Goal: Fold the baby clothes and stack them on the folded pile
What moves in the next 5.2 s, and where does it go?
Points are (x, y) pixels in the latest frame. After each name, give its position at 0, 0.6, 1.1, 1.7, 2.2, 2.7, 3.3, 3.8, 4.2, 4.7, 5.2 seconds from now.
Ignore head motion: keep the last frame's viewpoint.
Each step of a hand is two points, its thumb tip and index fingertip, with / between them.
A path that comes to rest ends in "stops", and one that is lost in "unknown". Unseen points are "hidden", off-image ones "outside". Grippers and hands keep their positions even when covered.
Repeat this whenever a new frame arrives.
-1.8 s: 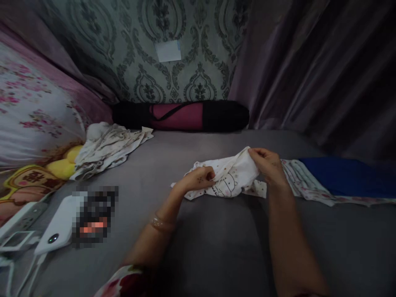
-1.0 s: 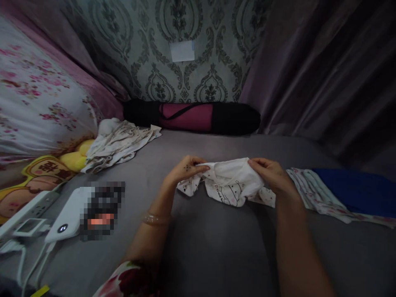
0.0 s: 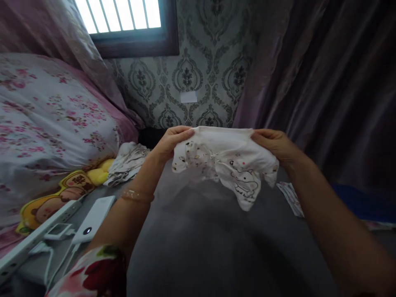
white baby shirt with cartoon print and ties: (223, 158) (225, 159) (218, 168) (223, 173) (219, 165) (224, 156) (217, 171) (226, 260) (215, 233) (215, 201) (214, 199)
left hand: (200, 136)/(200, 141) (203, 134)/(203, 137) (203, 146)/(202, 149) (203, 147)/(202, 150) (204, 140)/(203, 143) (202, 137)/(202, 140) (186, 153)/(189, 148) unknown
right hand: (245, 140)/(243, 140) (244, 139)/(243, 141) (243, 154)/(241, 154) (243, 154)/(244, 154) (246, 137)/(245, 140) (245, 130)/(244, 132) (250, 149)/(247, 147) (267, 193)/(258, 189) (230, 192)/(229, 195) (225, 175)/(225, 177) (221, 172)/(221, 174)

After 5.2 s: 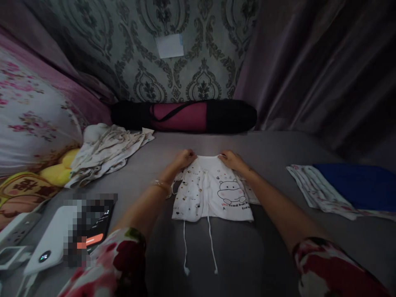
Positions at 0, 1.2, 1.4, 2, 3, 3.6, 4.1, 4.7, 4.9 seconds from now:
white baby shirt with cartoon print and ties: (212, 188) (204, 180) (205, 180) (208, 179) (207, 180) (210, 182) (207, 184) (212, 184) (212, 182)
left hand: (196, 156)/(194, 158) (226, 165)/(229, 160) (230, 164)/(229, 160) (237, 173)/(232, 161) (229, 169)/(230, 161) (197, 160)/(194, 151) (163, 185)/(156, 187) (144, 173)/(149, 172) (139, 170)/(141, 169)

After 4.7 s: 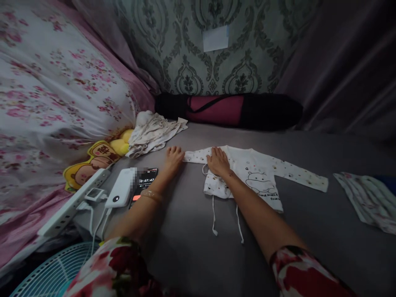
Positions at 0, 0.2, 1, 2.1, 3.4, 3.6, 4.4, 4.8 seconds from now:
left hand: (180, 155)/(184, 155) (175, 152)/(176, 152) (180, 152)/(179, 150) (189, 154)/(186, 148) (229, 191)/(227, 184) (228, 190)/(226, 185) (234, 180)/(237, 181) (241, 189)/(244, 190)
right hand: (208, 156)/(213, 148) (207, 156)/(211, 148) (207, 157)/(211, 148) (207, 157)/(210, 148) (236, 189)/(238, 186) (242, 190)/(239, 188) (253, 176)/(248, 173) (243, 179)/(236, 173)

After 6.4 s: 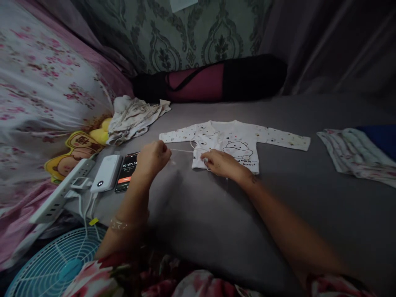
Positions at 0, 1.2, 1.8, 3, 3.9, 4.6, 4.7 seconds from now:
left hand: (167, 152)/(168, 156) (195, 155)/(193, 162) (188, 145)/(191, 142) (212, 131)/(213, 133) (189, 138)/(194, 135) (199, 153)/(195, 136) (198, 155)/(196, 136)
right hand: (207, 161)/(201, 160) (201, 165)/(195, 165) (194, 167)/(192, 166) (224, 126)/(221, 128) (217, 132)/(216, 132) (224, 128)/(221, 129) (224, 128)/(220, 130)

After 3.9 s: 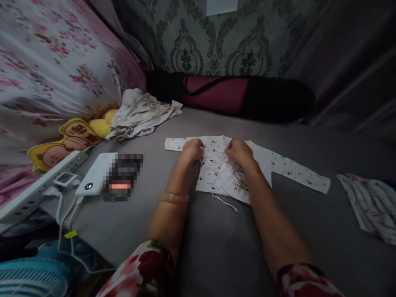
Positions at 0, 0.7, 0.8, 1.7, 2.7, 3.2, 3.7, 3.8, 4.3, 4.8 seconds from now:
left hand: (198, 150)/(203, 147) (206, 169)/(204, 148) (205, 171)/(205, 149) (203, 152)/(206, 147) (232, 161)/(227, 158) (233, 156)/(232, 154) (229, 159)/(231, 154) (237, 160)/(239, 154) (260, 179)/(254, 164) (263, 187)/(257, 166)
right hand: (230, 150)/(228, 149) (237, 147)/(233, 147) (237, 147)/(232, 147) (207, 150)/(212, 142) (225, 188)/(227, 185) (235, 186)/(231, 185) (234, 190)/(232, 193) (256, 180)/(254, 186) (266, 208)/(269, 191) (276, 218)/(269, 205)

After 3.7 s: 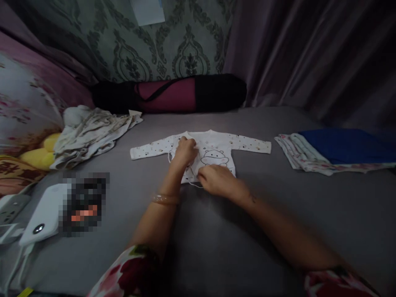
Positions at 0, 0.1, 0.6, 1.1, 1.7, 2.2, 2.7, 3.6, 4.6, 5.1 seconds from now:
white baby shirt with cartoon print and ties: (203, 154) (204, 154) (200, 156) (202, 156) (203, 156) (202, 156) (201, 157) (196, 158) (200, 157) (200, 156)
left hand: (195, 150)/(196, 145) (201, 148)/(202, 142) (223, 158)/(217, 148) (226, 163)/(220, 148) (206, 150)/(208, 141) (204, 152)/(205, 143) (209, 153)/(205, 144) (162, 156)/(166, 155) (169, 156)/(172, 154) (173, 161)/(169, 165)
right hand: (203, 173)/(203, 177) (217, 158)/(219, 164) (231, 178)/(232, 165) (239, 183)/(234, 176) (213, 145)/(213, 137) (208, 163)/(207, 150) (212, 194)/(207, 175) (202, 189)/(206, 192) (172, 163)/(174, 158) (196, 142)/(195, 137)

